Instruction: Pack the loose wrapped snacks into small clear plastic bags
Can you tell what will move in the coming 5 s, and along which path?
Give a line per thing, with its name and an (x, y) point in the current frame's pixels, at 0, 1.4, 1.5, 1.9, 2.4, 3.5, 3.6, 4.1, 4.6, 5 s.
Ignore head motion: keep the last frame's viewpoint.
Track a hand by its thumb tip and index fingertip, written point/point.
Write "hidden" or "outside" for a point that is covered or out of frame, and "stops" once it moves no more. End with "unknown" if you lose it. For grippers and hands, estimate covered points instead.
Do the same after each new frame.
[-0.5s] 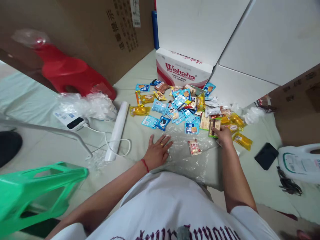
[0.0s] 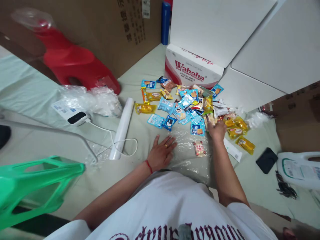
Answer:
green-edged brown snack packet: (213, 122) (179, 150) (179, 151) (177, 153) (182, 152) (182, 147) (185, 149) (183, 150) stops
clear plastic bag: (190, 157) (190, 157) (190, 157) (178, 157) (178, 153) (181, 146) (182, 147) (181, 148) (176, 148) (175, 147)
left hand: (172, 153)/(178, 144) (167, 160)/(168, 141) (166, 161)/(168, 142) (164, 159)/(166, 140) (160, 174)/(167, 163) (168, 158)/(173, 157) (176, 159)/(179, 157) (166, 164)/(172, 156) (158, 140)/(157, 148) (147, 141)/(148, 141)
right hand: (209, 121)/(217, 121) (181, 158)/(182, 148) (182, 158)/(182, 149) (180, 158)/(179, 145) (195, 168)/(192, 168) (184, 136)/(182, 128) (182, 135)/(181, 127) (182, 133)/(181, 134) (190, 150)/(189, 140) (188, 140)/(185, 141)

